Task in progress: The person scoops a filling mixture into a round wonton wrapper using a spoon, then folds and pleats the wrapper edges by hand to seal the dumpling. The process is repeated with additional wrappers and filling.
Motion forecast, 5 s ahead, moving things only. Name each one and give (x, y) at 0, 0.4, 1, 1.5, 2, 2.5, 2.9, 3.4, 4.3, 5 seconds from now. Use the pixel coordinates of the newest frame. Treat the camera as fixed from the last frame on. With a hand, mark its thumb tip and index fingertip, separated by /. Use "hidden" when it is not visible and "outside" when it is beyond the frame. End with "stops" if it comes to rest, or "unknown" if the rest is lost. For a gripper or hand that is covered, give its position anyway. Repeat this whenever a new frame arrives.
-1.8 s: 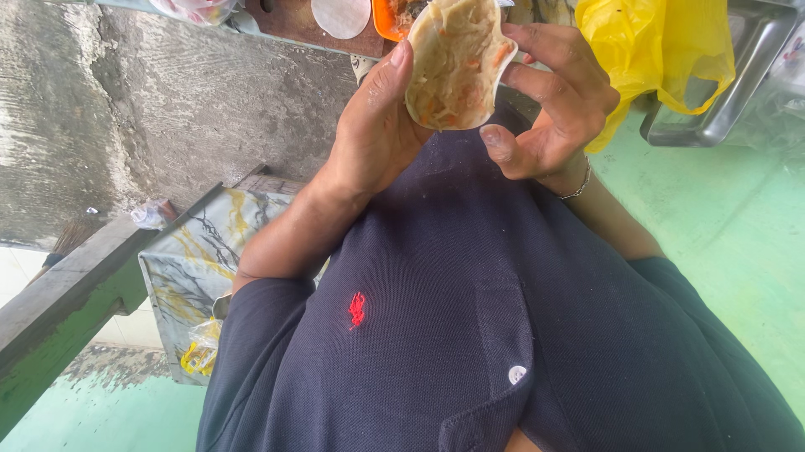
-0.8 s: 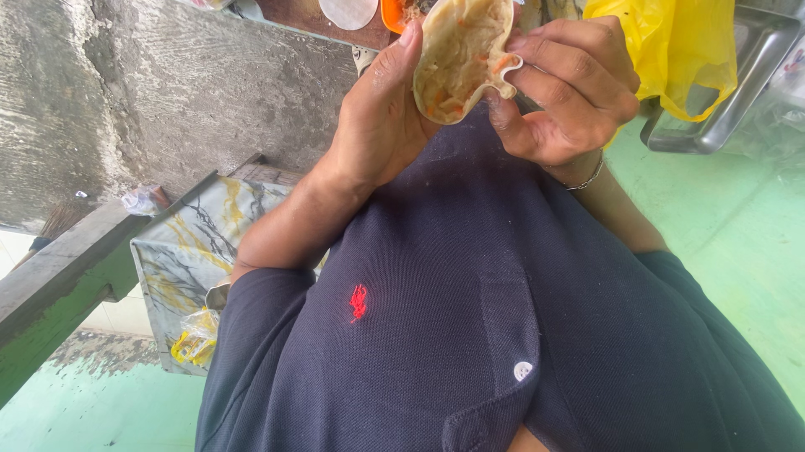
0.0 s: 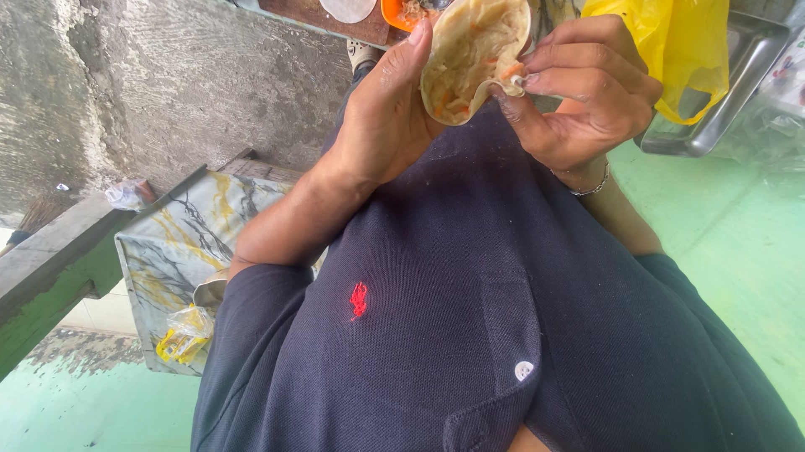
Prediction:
filled wonton wrapper: (474, 58) (472, 61) (472, 63) (469, 64) (471, 64) (473, 66) (470, 66) (458, 72) (456, 59) (461, 61)
left hand: (412, 28)/(479, 21) (413, 32)/(476, 22) (409, 27)/(480, 23) (416, 33)/(485, 31) (416, 35)/(488, 32) (419, 39)/(491, 34) (417, 36)/(490, 31) (411, 27)/(483, 30) (416, 27)/(466, 4) (424, 41)/(465, 1)
right hand: (488, 77)/(533, 75) (487, 87)/(546, 55) (481, 92)/(532, 73) (482, 87)/(507, 74) (493, 80)/(514, 79) (495, 81)/(543, 75) (494, 78)/(547, 69) (511, 101)/(515, 66) (475, 91)/(508, 79) (489, 81)/(514, 70)

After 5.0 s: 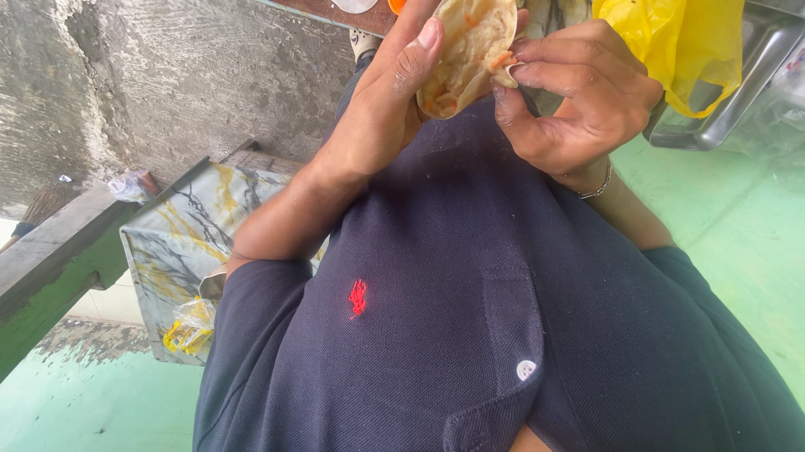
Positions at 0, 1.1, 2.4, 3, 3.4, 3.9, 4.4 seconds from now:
filled wonton wrapper: (467, 54) (469, 63) (426, 1) (443, 28) (437, 36) (435, 45) (432, 47)
left hand: (429, 33)/outside (441, 10)/(486, 17) outside (362, 0)/outside (353, 7)/outside (351, 9)/(446, 3) (347, 9)/(444, 12)
right hand: (495, 75)/(522, 64) (550, 42)/(500, 18) (459, 51)/outside (471, 76)/(494, 35) (460, 76)/(486, 37) (461, 77)/(481, 46) (470, 76)/(478, 56)

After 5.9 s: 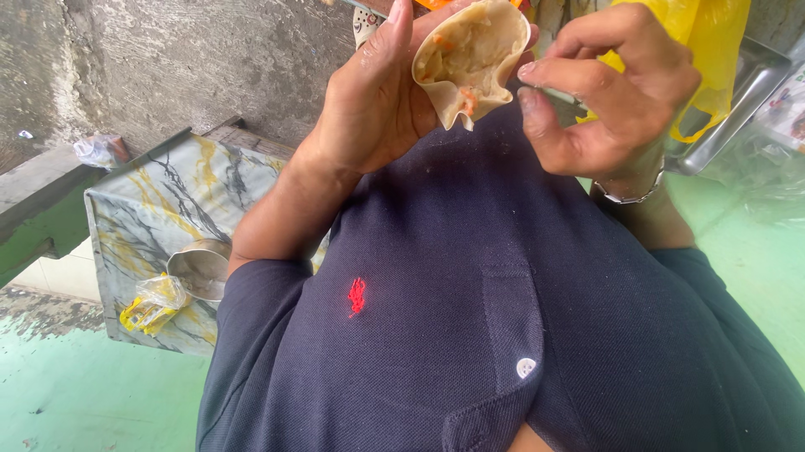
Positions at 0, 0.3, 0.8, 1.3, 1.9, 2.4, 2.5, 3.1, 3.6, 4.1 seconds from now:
left hand: outside/(501, 11) outside/(498, 16) outside/(503, 13) (401, 4)/(489, 14) (404, 5)/(492, 15) (405, 8)/(492, 18) (405, 8)/(495, 19) (399, 7)/(488, 12) (402, 9)/(481, 9) (406, 12)/(487, 13)
right hand: (526, 92)/(522, 68) (539, 79)/(514, 79) (527, 76)/(536, 66) (502, 103)/(515, 72) (501, 95)/(517, 75) (498, 89)/(516, 74) (500, 92)/(517, 73) (500, 93)/(525, 61) (500, 85)/(521, 59) (506, 72)/(514, 60)

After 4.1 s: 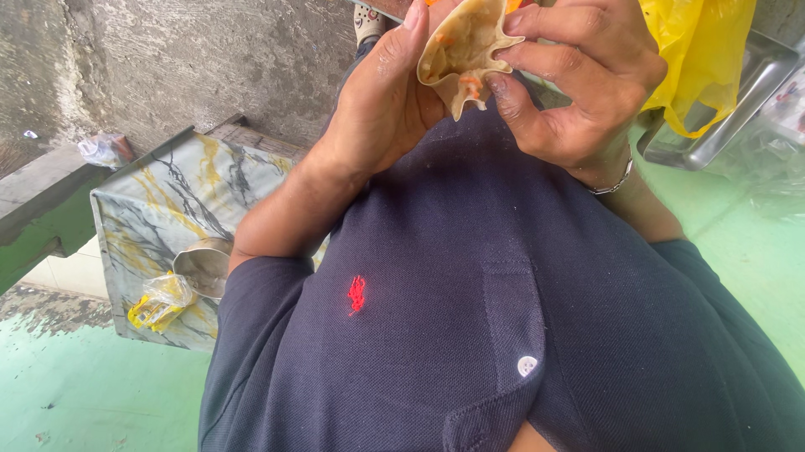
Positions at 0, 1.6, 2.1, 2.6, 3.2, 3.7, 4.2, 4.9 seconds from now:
filled wonton wrapper: (467, 54) (464, 25) (489, 12) outside (496, 10) (513, 38) (505, 49) (502, 60)
left hand: (405, 9)/(488, 10) (448, 7)/(455, 19) unknown
right hand: (508, 70)/(515, 58) outside outside outside (534, 80)/(572, 17) (537, 75)/(557, 41) (540, 84)/(562, 60) (541, 95)/(556, 63)

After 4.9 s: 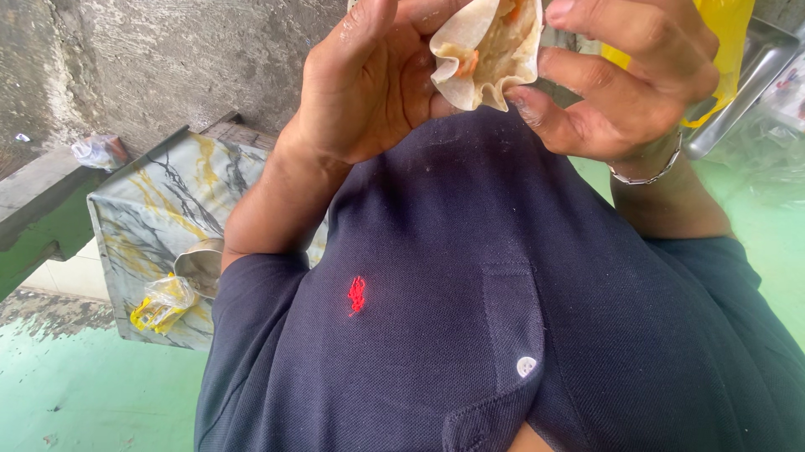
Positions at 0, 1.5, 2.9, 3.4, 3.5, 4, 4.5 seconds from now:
left hand: outside/(486, 16) (375, 5)/(490, 25) outside/(495, 21) (384, 3)/(494, 18) (389, 1)/(497, 21) (380, 5)/(489, 19) (387, 6)/(507, 22)
right hand: (530, 87)/(543, 54) (533, 94)/(546, 77) stops

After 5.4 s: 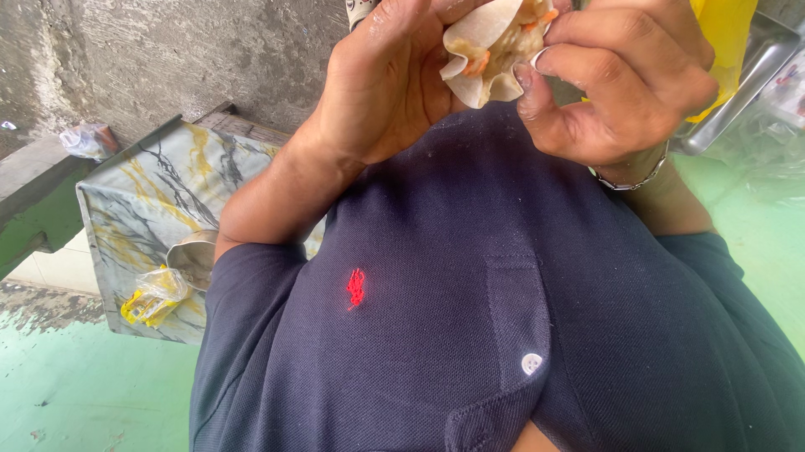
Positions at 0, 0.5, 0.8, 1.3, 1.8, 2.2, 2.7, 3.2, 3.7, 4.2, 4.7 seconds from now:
filled wonton wrapper: (496, 50) (493, 50) (490, 50) (470, 70) (479, 27) outside outside (482, 10) (466, 27) (493, 53) (493, 58)
left hand: outside/(506, 4) outside/(507, 12) outside/(503, 15) outside/(511, 45) outside/(482, 21) outside outside outside outside outside outside/(530, 16)
right hand: (544, 68)/(549, 56) (543, 68)/(552, 62) (531, 72)/(553, 65) (527, 80)/(530, 59) outside outside outside outside (526, 56)/outside (541, 87)/(546, 53) (533, 80)/(538, 62)

